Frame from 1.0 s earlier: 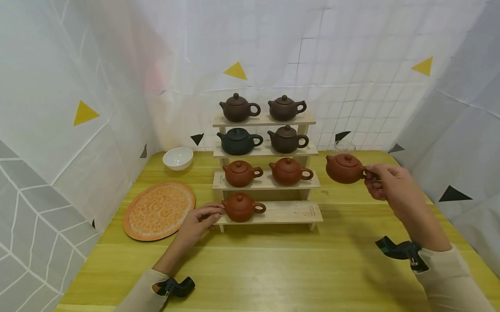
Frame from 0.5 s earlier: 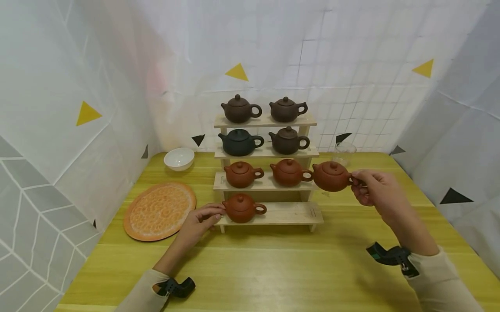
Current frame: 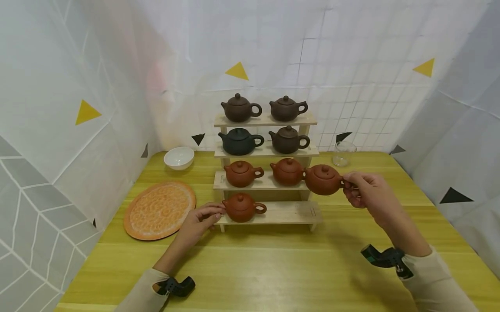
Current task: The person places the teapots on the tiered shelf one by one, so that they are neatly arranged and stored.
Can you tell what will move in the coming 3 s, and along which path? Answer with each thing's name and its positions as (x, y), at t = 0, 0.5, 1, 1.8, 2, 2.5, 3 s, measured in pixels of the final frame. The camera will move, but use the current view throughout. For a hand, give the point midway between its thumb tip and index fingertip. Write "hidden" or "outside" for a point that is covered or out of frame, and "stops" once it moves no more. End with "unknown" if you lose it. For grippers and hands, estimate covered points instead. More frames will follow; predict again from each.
reddish-brown clay teapot: (323, 180) (313, 186) (303, 194) (291, 206) (290, 207) (289, 208) hidden
right hand: (348, 182) (339, 186) (330, 193) (316, 205) (314, 206) (311, 208) unknown

